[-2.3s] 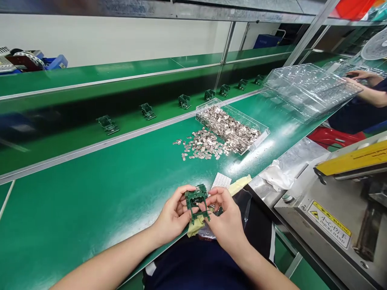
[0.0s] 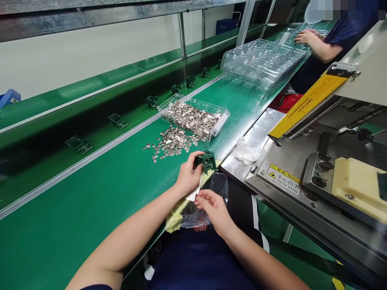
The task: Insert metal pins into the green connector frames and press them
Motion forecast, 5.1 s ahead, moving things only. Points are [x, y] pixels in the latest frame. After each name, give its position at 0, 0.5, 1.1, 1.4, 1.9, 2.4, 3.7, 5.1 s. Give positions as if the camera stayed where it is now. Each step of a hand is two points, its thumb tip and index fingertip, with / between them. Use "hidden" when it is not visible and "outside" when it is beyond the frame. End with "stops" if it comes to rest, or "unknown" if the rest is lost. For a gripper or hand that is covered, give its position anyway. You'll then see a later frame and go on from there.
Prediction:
green connector frame: [206, 161] [212, 165] [200, 162] [190, 174] [191, 176] [196, 183] outside hidden
green connector frame: [383, 186] [383, 186] [383, 186] [383, 186] [383, 186] [383, 186] outside [214, 177]
left hand: [200, 165]/[203, 154] [203, 168]/[208, 157] [199, 167]/[196, 155] [192, 176]/[186, 168] [190, 179]/[186, 170] [193, 188]/[191, 175] outside [206, 187]/[215, 164]
right hand: [196, 195]/[195, 196] [195, 194]/[196, 200] [207, 201]/[200, 198] [208, 198]/[201, 200] [212, 190]/[211, 190] [198, 186]/[197, 187] outside unknown

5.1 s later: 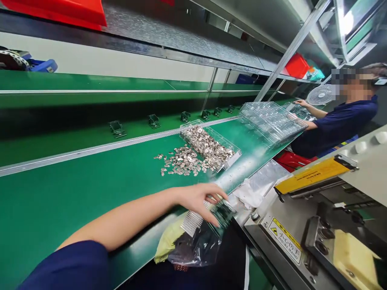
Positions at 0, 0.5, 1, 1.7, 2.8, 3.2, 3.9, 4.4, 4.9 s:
green connector frame: [220, 213] [69, 137] [86, 133] stops
green connector frame: hidden hidden outside [57, 173] [168, 219] [169, 223] [172, 229] [179, 236] [200, 222]
left hand: [214, 223]/[229, 202] [73, 137]/[57, 130] outside [54, 171]/[60, 171] [176, 236]/[168, 209] [171, 234]/[170, 213] [170, 231]/[171, 217] [177, 237]/[177, 223] [197, 219]/[196, 207]

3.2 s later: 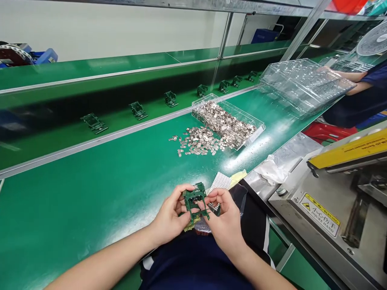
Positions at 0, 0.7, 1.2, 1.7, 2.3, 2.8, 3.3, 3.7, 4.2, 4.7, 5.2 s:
green connector frame: [196, 201] [199, 207] [208, 213] [227, 200] [239, 176] [240, 177] [226, 182] [224, 191] [226, 194] [267, 228] hidden
left hand: [198, 210]/[195, 191] [197, 208]/[196, 196] [205, 214]/[203, 200] [223, 197]/[220, 186] [229, 180]/[234, 168] [230, 180]/[235, 169] [224, 184]/[220, 172] [221, 193]/[219, 181] [221, 197]/[221, 185] [249, 221]/[256, 205] outside
right hand: [202, 201]/[208, 198] [204, 206]/[211, 204] [211, 212]/[221, 213] [239, 207]/[237, 207] [221, 201]/[219, 207] [214, 203]/[212, 213] [241, 207]/[234, 200] [236, 198]/[233, 195] [225, 193]/[226, 197] [273, 254]/[282, 208] unknown

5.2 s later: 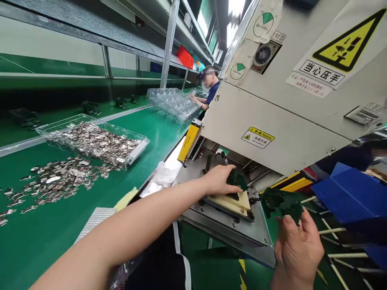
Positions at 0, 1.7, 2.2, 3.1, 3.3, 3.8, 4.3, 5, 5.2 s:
green connector frame: [237, 180] outside hidden hidden hidden hidden hidden hidden hidden
green connector frame: hidden hidden hidden hidden hidden outside outside [35, 277] [34, 279]
small metal contact clip: hidden hidden hidden hidden outside outside [60, 251] hidden hidden
left hand: [242, 193]/[237, 167] outside unknown
right hand: [283, 212]/[301, 205] [131, 191]/[135, 184] [77, 167]/[87, 167] unknown

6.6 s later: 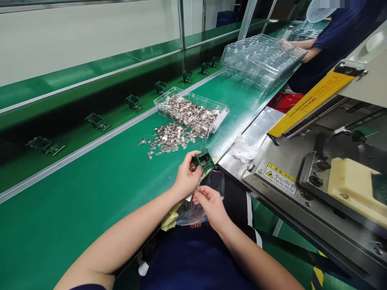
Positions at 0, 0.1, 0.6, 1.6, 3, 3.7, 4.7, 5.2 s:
green connector frame: hidden hidden hidden outside outside [271, 231] [285, 205] [245, 189]
green connector frame: [204, 163] [204, 165] [206, 166] [205, 177] outside outside [379, 192] hidden
left hand: [203, 166]/[200, 154] [203, 168]/[203, 155] [202, 168]/[203, 156] [198, 182]/[196, 168] outside [245, 236]/[251, 199] [260, 208]/[271, 182] [246, 195]/[250, 175]
right hand: [194, 191]/[194, 194] [193, 190]/[193, 195] [193, 191]/[193, 199] [203, 179]/[201, 180] unknown

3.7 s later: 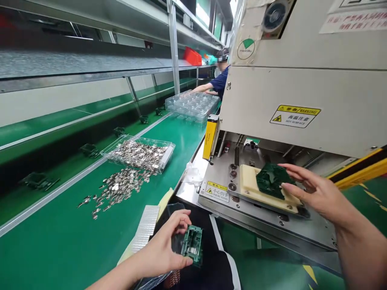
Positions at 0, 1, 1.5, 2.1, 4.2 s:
green connector frame: [193, 244] [200, 218] [190, 208] outside outside
left hand: [191, 263]/[193, 221] [200, 226]/[204, 198] [187, 218]/[192, 198] outside outside
right hand: [281, 183]/[279, 166] [335, 223]/[331, 219] unknown

